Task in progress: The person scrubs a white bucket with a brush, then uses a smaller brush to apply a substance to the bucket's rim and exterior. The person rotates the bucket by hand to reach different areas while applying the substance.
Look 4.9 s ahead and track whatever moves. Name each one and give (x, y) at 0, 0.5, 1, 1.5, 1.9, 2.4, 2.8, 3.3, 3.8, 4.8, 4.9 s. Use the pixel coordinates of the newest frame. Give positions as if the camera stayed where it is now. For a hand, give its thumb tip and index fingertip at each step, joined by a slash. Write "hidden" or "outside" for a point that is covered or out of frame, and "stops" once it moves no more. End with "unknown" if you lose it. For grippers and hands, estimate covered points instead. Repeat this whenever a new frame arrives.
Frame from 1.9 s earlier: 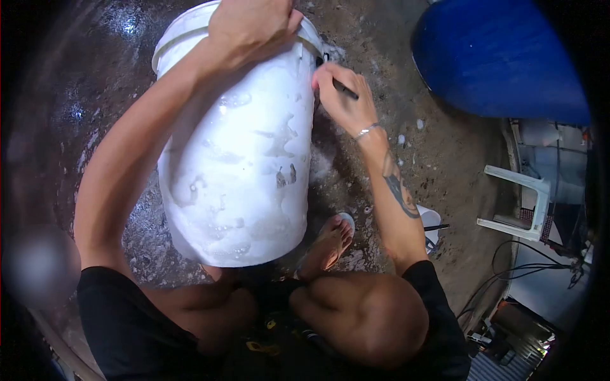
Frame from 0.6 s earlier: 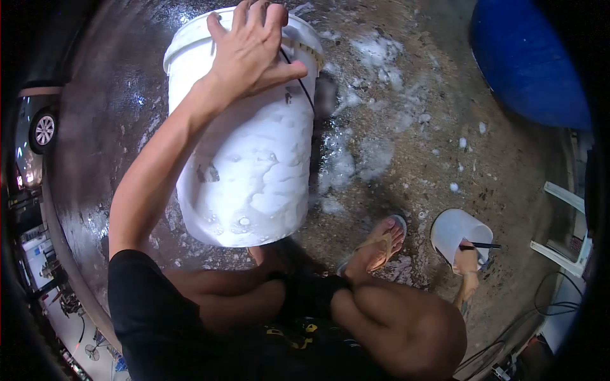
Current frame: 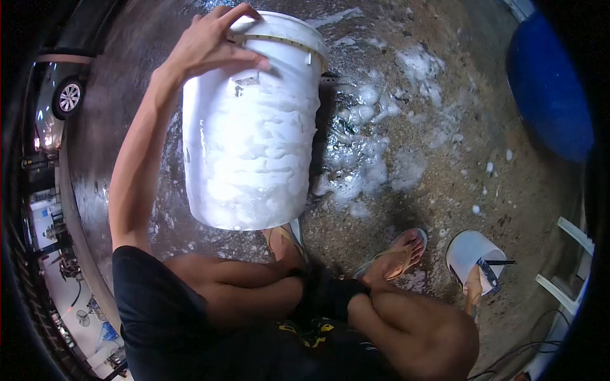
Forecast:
large white plastic bucket: (253, 126) (257, 127) (292, 109) (323, 95) (338, 106) (340, 103) (338, 101) (338, 103) (342, 105) (364, 110) (366, 112)
black-handled brush with blue collar: (490, 264) (527, 264) (489, 164) (334, 20) (325, 37) (365, 34) (347, 53) (406, 60) (415, 59) (388, 97) (383, 64)
left hand: (252, 62)/(251, 15) outside/(263, 11) unknown
right hand: (380, 320)/(395, 322) (522, 243)/(514, 240) unknown

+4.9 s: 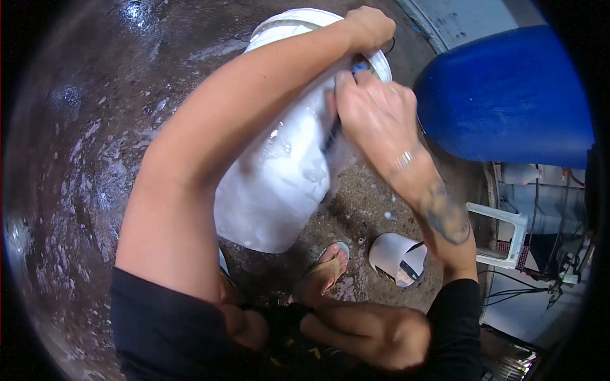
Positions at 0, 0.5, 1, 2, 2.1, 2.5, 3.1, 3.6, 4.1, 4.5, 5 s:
large white plastic bucket: (291, 143) (303, 146) (301, 144) (314, 154) (313, 154) (312, 154) (305, 153) (310, 156) (305, 153) (299, 149) (291, 145)
black-handled brush with blue collar: (343, 110) (364, 169) (383, 138) (390, 131) (391, 150) (393, 133) (392, 137) (394, 153) (383, 155) (394, 146) (402, 143)
left hand: (374, 39)/(375, 36) (385, 50)/(385, 46) (385, 49)/(387, 47) (397, 65)/(397, 63) (399, 66)/(398, 63) (397, 66)/(398, 65) (387, 60)/(390, 59) (394, 55)/(394, 58) (386, 57)/(387, 57) (380, 49)/(378, 48) (367, 39)/(364, 38)
right hand: (340, 101)/(347, 95) (360, 147)/(367, 147) (373, 128)/(380, 129) (384, 125)/(391, 126) (388, 135)/(390, 135) (387, 129)/(392, 133) (384, 127)/(388, 132) (386, 136)/(388, 138) (383, 143)/(383, 147) (382, 135)/(382, 136) (385, 132)/(380, 132)

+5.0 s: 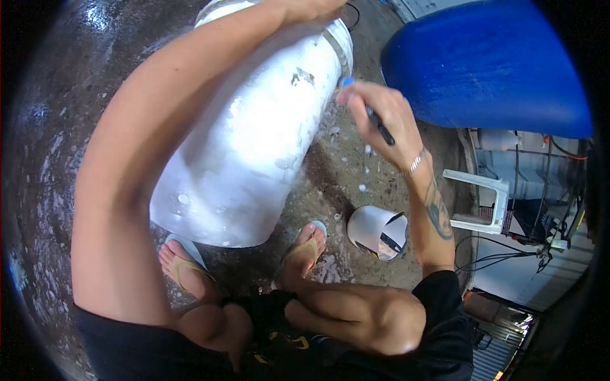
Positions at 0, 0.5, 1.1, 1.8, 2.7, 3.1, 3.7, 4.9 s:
large white plastic bucket: (250, 126) (235, 118) (192, 102) (196, 99) (206, 101) (209, 100) stops
black-handled brush with blue collar: (367, 110) (357, 136) (249, 59) (263, 61) (276, 41) (259, 39) (258, 31) (241, 35)
left hand: (324, 7)/(321, 6) outside outside outside outside outside outside outside
right hand: (346, 100)/(342, 100) (341, 125)/(331, 120) (235, 44)/(237, 46) (256, 29)/(239, 34) (261, 18)/(246, 25) (250, 23)/(236, 27) (250, 15)/(234, 23) (234, 18)/(226, 24)

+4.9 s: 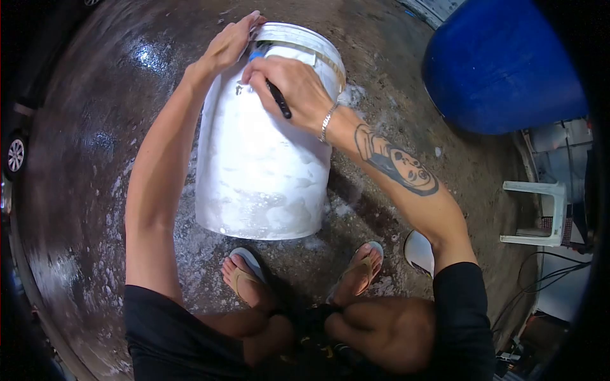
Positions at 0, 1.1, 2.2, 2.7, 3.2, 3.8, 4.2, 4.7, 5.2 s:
large white plastic bucket: (267, 135) (262, 133) (278, 145) (273, 144) (271, 149) (271, 150) (277, 150) (276, 149) (270, 145)
black-handled brush with blue collar: (271, 84) (440, 172) (447, 245) (457, 264) (370, 115) (351, 102) (350, 143) (350, 113) (362, 114)
left hand: (253, 16)/(262, 18) (242, 15)/(244, 11) (304, 39)/(295, 23) (286, 5)/(304, 28) (313, 32)/(319, 34) (316, 32)/(318, 29) (315, 32)/(323, 32) (307, 34)/(312, 26) (282, 46)/(296, 27)
right hand: (261, 72)/(258, 76) (424, 160)/(405, 153) (391, 327)/(388, 333) (427, 288)/(428, 299) (345, 108)/(335, 100) (320, 96)/(309, 87) (328, 127)/(322, 117) (327, 105)/(327, 103) (344, 98)/(349, 93)

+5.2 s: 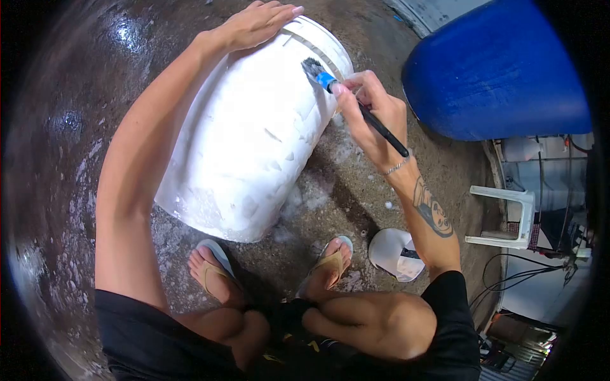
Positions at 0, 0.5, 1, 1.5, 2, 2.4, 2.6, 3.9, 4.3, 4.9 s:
large white plastic bucket: (248, 131) (251, 136) (246, 134) (256, 136) (271, 142) (273, 142) (276, 142) (275, 141) (276, 141) (271, 136)
black-handled brush with blue collar: (356, 107) (338, 97) (321, 90) (341, 105) (351, 80) (384, 123) (359, 115) (381, 110) (373, 122) (378, 139)
left hand: (277, 31)/(293, 14) (283, 33)/(302, 17) (274, 28)/(288, 11) (288, 32)/(303, 14) (334, 46)/(336, 34) (338, 41)/(327, 37) (348, 43)/(336, 41) (346, 47)/(341, 39) (345, 47)/(339, 39) (318, 38)/(314, 30)
right hand: (342, 88)/(345, 85) (318, 74)/(308, 77) (306, 71)/(294, 75) (317, 85)/(316, 85) (339, 83)/(349, 88) (364, 110)/(369, 117) (350, 107)/(358, 111) (362, 99)/(360, 106) (360, 109)/(359, 114) (364, 130)/(357, 134)

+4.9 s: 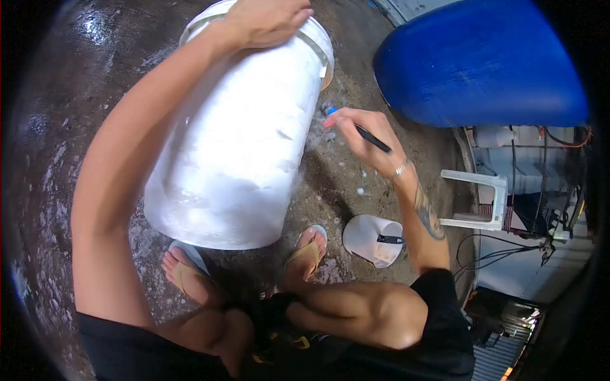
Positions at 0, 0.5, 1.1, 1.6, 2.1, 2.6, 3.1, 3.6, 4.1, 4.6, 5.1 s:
large white plastic bucket: (240, 127) (187, 117) (197, 119) (202, 119) (209, 118) (209, 119) (193, 116) (209, 120) (216, 124) (220, 126) (224, 128)
black-handled brush with blue collar: (355, 128) (260, 43) (250, 59) (244, 81) (223, 50) (241, 54) (271, 86) (281, 80) (297, 80) (303, 86) (307, 103)
left hand: (294, 22)/(290, 13) outside outside outside outside/(275, 10) outside/(279, 6) outside (285, 1)/(264, 4) (300, 8)/(270, 18) unknown
right hand: (340, 119)/(332, 123) (244, 35)/(233, 40) (232, 44)/(233, 49) (231, 60)/(223, 63) (215, 41)/(219, 45) (227, 50)/(227, 50) (263, 68)/(258, 71) (278, 76)/(281, 75) (300, 79)/(296, 75) (309, 89)/(304, 88) (300, 91)/(306, 93)

